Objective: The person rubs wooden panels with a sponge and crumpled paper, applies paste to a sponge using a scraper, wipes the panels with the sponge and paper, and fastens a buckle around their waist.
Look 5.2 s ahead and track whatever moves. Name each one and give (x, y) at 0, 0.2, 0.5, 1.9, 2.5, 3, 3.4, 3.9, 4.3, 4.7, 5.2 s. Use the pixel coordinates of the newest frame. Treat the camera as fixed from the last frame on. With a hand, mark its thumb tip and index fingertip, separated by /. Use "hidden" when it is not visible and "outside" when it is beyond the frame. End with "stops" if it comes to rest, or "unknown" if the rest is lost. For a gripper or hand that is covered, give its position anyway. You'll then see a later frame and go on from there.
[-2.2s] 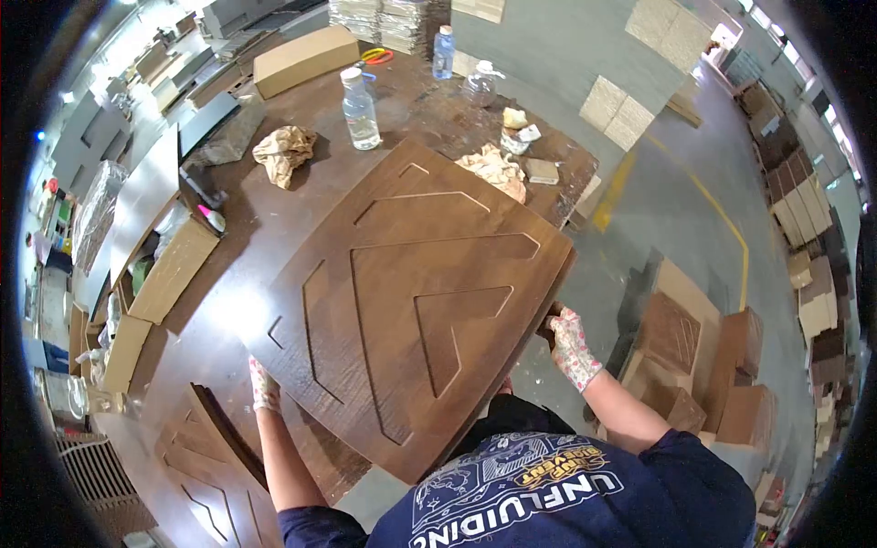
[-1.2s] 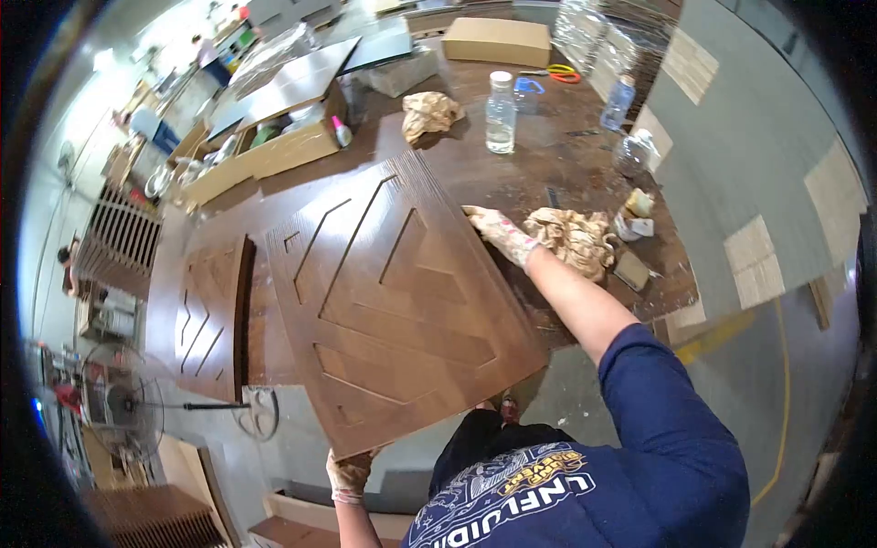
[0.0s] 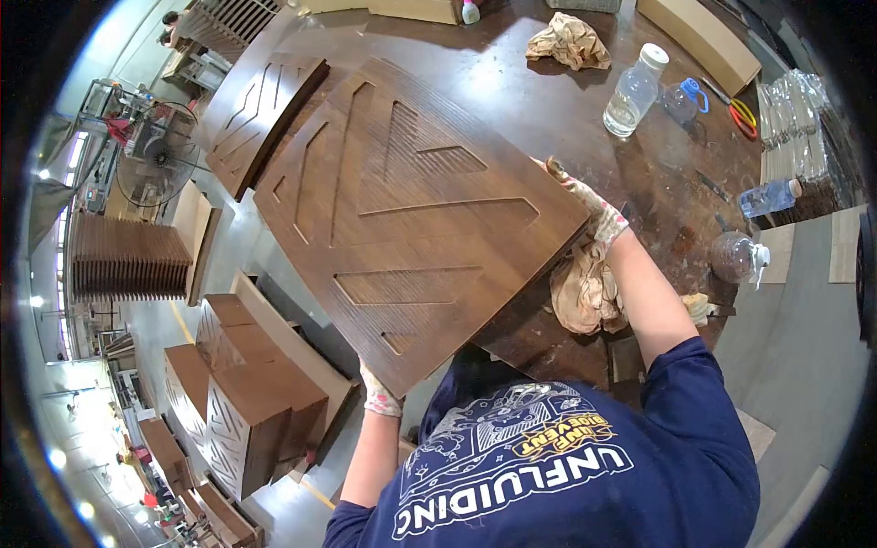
left hand: (357, 338)/(379, 322) (383, 346)/(397, 337) (426, 454)/(427, 454) (436, 485)/(436, 487) (435, 508)/(435, 509) (408, 503)/(412, 504) (438, 450)/(439, 457) (472, 433)/(476, 434) (480, 427)/(489, 418) (482, 417)/(486, 388) (477, 396)/(473, 385)
right hand: (549, 181)/(529, 178) (552, 175)/(533, 171) (550, 181)/(536, 170) (580, 440)/(576, 433) (592, 457)/(584, 453) (610, 458)/(599, 455) (556, 443)/(557, 435) (557, 441)/(539, 423) (507, 437)/(501, 407) (509, 419)/(494, 398) (521, 391)/(509, 381)

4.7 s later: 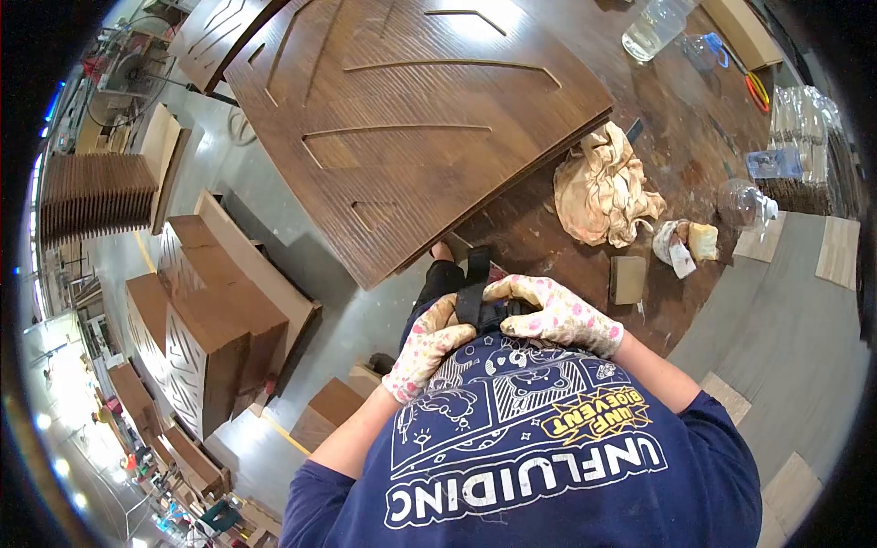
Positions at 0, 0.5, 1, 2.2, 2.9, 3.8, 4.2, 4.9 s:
left hand: (474, 323)/(476, 292) (466, 298)/(462, 284) (509, 324)/(502, 288) (501, 332)/(491, 298) (501, 327)/(491, 295) (501, 323)/(497, 299) (502, 325)/(502, 309) (502, 329)/(506, 311)
right hand: (507, 328)/(486, 302) (523, 293)/(505, 283) (529, 305)/(512, 286) (522, 320)/(519, 309) (516, 318)/(507, 306) (528, 326)/(511, 296) stops

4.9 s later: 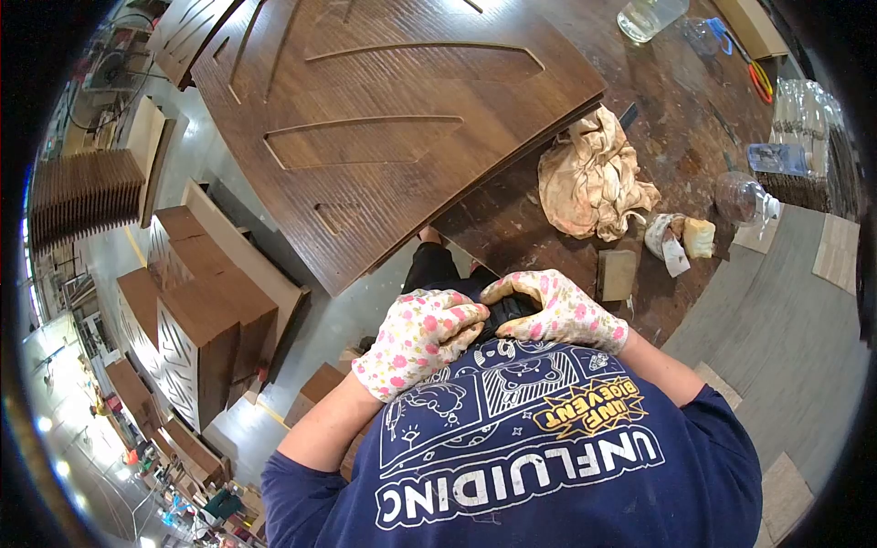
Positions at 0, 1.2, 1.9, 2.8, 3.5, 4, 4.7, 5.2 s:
left hand: (478, 333)/(483, 313) (491, 345)/(482, 306) (490, 338)/(481, 299) (479, 341)/(478, 314) (472, 332)/(477, 321) (467, 320)/(473, 301) (467, 333)/(469, 321) (463, 332)/(460, 338)
right hand: (503, 335)/(487, 301) (506, 335)/(490, 299) (504, 336)/(488, 293) (491, 340)/(481, 306) (485, 335)/(484, 312) (486, 329)/(487, 305) (483, 334)/(482, 309) (485, 338)/(475, 309)

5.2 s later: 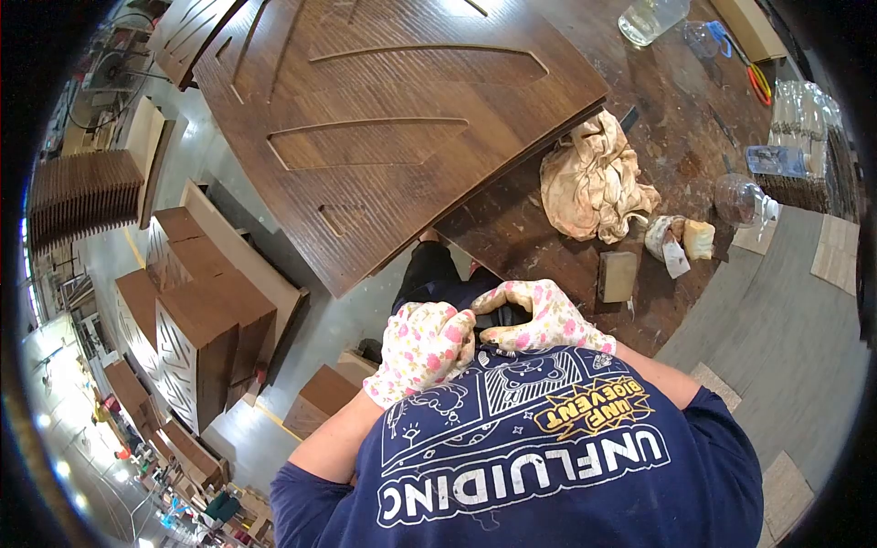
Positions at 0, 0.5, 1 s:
left hand: (467, 334)/(463, 340) (464, 335)/(466, 323) (459, 317)/(464, 298)
right hand: (489, 340)/(478, 311) (495, 338)/(482, 302) (482, 331)/(468, 288)

